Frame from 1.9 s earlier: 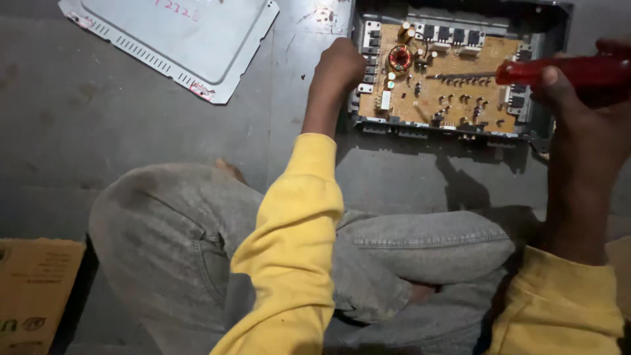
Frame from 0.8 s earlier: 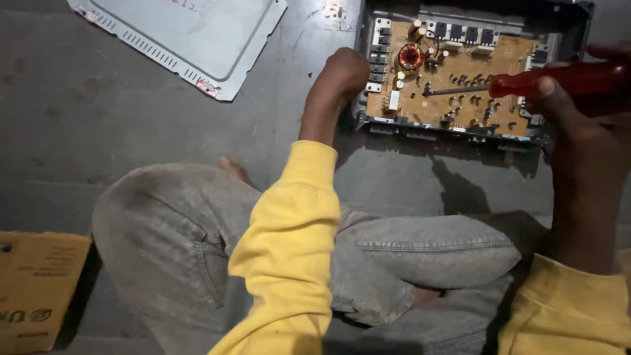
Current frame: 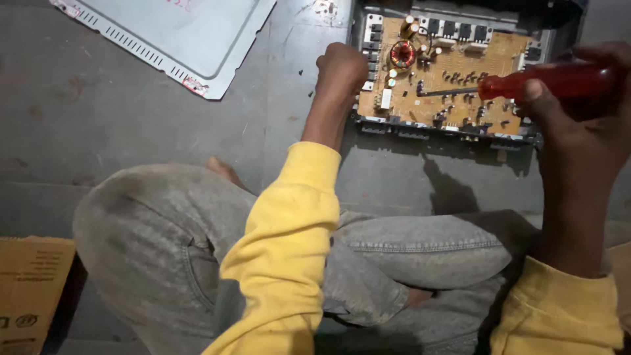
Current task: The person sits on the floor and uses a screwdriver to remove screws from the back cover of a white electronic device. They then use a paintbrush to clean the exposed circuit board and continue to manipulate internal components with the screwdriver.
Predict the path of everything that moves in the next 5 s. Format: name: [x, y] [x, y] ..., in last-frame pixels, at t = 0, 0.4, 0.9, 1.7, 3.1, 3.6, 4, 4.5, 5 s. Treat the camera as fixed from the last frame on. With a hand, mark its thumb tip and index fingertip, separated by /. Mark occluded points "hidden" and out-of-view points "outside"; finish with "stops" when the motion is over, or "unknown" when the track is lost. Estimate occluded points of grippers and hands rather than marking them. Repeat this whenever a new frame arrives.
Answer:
red-handled screwdriver: [525, 85] [522, 82] [415, 16] [401, 14] [408, 16] [396, 36] [394, 34] [389, 37] [406, 38]
left hand: [356, 64]/[350, 62] [361, 57]/[356, 51] [371, 46]/[370, 46] [369, 66]/[369, 63] [378, 40]/[382, 44] [379, 50]/[369, 47] [373, 47]/[364, 46] [369, 56]/[366, 46] [376, 65]/[373, 53]
right hand: [533, 99]/[574, 67] [544, 93]/[575, 61] outside [409, 17]/outside [385, 25]/outside outside/[398, 9] outside/[395, 4] outside/[390, 22] [434, 17]/outside

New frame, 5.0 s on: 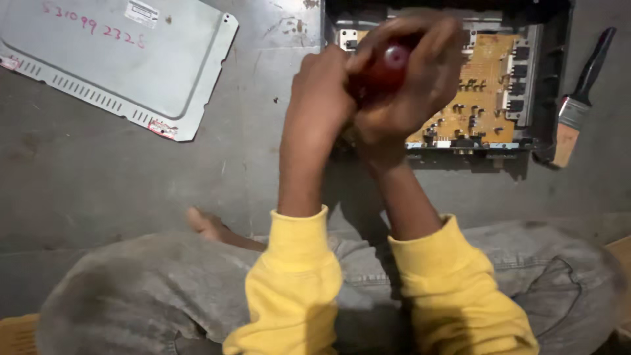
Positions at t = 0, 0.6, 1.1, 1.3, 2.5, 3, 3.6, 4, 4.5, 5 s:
red-handled screwdriver: [380, 75] [391, 29] [371, 65] [411, 76] [471, 58] [542, 52] [560, 72] [541, 74] [399, 71] [390, 79]
left hand: [348, 81]/[343, 67] [353, 65]/[355, 69] [355, 90]/[353, 77] [366, 91]/[358, 84] [321, 80]/[312, 60] [331, 88]/[337, 80] [334, 97]/[336, 84] [326, 94]/[329, 72] [325, 92]/[323, 81] [322, 76]/[325, 61]
right hand: [413, 51]/[408, 22] [373, 46]/[396, 7] [368, 106]/[389, 56] [374, 103]/[404, 54] [415, 67]/[442, 41] [491, 47]/[505, 49] [500, 66]/[491, 68] [489, 68]/[478, 79] [389, 81]/[396, 66] [378, 93]/[380, 83]

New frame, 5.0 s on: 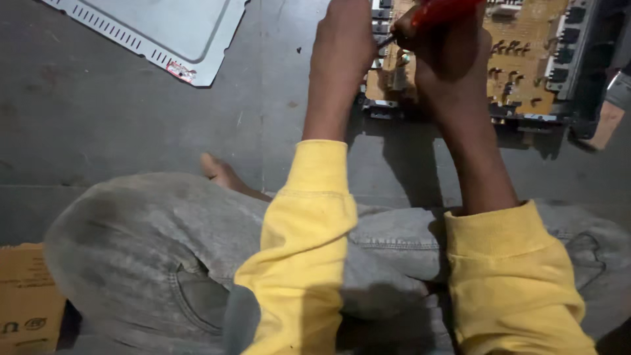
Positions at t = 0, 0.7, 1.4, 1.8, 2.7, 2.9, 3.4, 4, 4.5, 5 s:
red-handled screwdriver: [434, 14] [433, 15] [431, 7] outside outside outside hidden hidden hidden hidden
left hand: [355, 22]/[361, 5] [358, 25]/[361, 8] [378, 36]/[367, 32] [366, 32]/[363, 29] outside outside outside outside outside outside
right hand: [417, 32]/[422, 17] [407, 28]/[418, 15] [386, 35]/[399, 14] [385, 35]/[387, 15] [380, 33]/[390, 6] [380, 31]/[390, 5] [377, 31]/[385, 8] [384, 27]/[392, 1] [383, 43]/[395, 12] [371, 45]/[385, 6]

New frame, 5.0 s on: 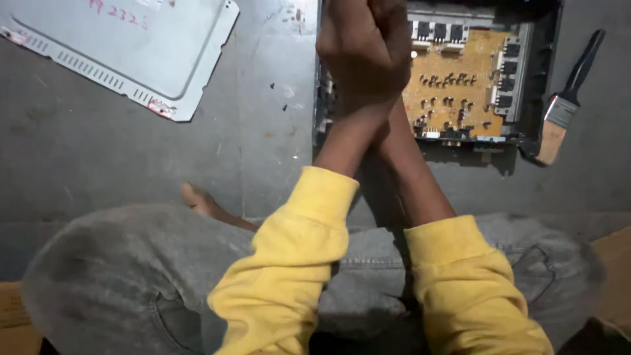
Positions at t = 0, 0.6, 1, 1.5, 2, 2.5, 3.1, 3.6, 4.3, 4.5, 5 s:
red-handled screwdriver: hidden hidden hidden hidden hidden hidden [359, 14] [360, 81] [348, 54] [343, 56] [354, 37]
left hand: outside/[371, 7] [455, 10]/[427, 19] outside outside/[408, 25] outside outside/[394, 8] [361, 29]/outside [336, 89]/[344, 54] [351, 93]/[350, 69] [350, 89]/[348, 64] [351, 83]/[345, 60]
right hand: [347, 81]/[359, 46] [336, 87]/[352, 45] [343, 97]/[350, 81] [342, 97]/[352, 81] [346, 94]/[351, 72] [349, 82]/[359, 51] [343, 85]/[346, 71] [383, 55]/[390, 23] outside/[358, 42] outside/[357, 40] outside/[360, 4]

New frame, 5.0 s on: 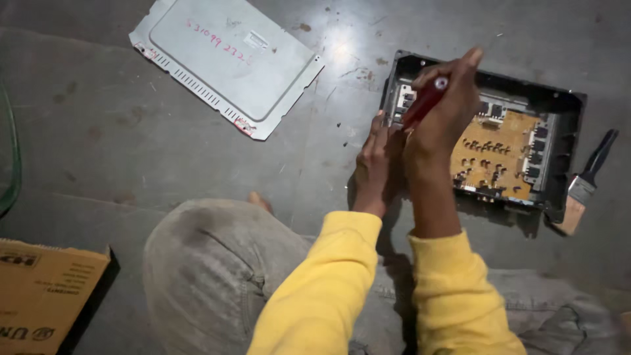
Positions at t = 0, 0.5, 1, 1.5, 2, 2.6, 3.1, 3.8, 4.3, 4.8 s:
red-handled screwdriver: [421, 106] [426, 116] [450, 114] [444, 137] [453, 156] [428, 117] [491, 96] [455, 84] [455, 84] [442, 91]
left hand: [399, 139]/[398, 121] [405, 140]/[400, 121] [416, 149]/[413, 134] [404, 159]/[412, 144] [402, 168]/[404, 154] [398, 162]/[399, 146] [394, 152]/[396, 139] [397, 145]/[398, 137] [393, 152]/[400, 135] [379, 126]/[374, 120]
right hand: [477, 66]/[429, 85] [474, 99]/[437, 93] [466, 103]/[461, 88] [441, 133]/[455, 104] [450, 150]/[477, 117] [417, 149]/[428, 124] [442, 110]/[453, 105] [425, 109]/[440, 98] [422, 112]/[432, 104] [417, 114]/[429, 102]

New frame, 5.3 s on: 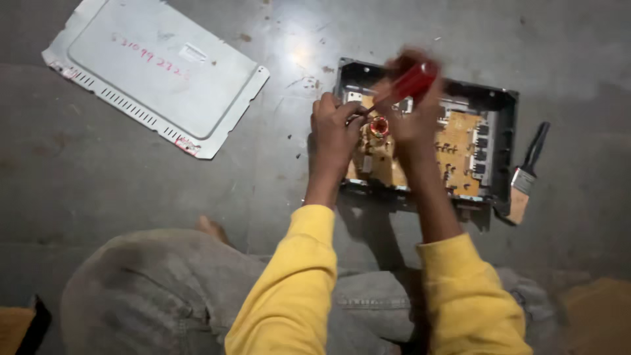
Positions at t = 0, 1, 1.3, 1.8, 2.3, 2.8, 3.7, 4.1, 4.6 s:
red-handled screwdriver: [402, 89] [381, 74] [383, 79] [386, 88] [389, 95] [376, 85] [378, 81] [382, 79] [388, 76]
left hand: [361, 117]/[360, 109] [347, 120]/[353, 109] [358, 117]/[354, 108] [357, 112]/[356, 111] [344, 120]/[352, 113] [348, 125]/[359, 106] [348, 117]/[355, 107] [356, 118]/[351, 103] [339, 117]/[342, 113]
right hand: [380, 83]/[399, 60] [414, 28]/[379, 58] [422, 53]/[388, 65] [382, 43]/[361, 58] [439, 50]/[414, 69] [410, 57]/[373, 76] [406, 59]/[395, 43] [424, 58]/[423, 28] [420, 52]/[421, 18]

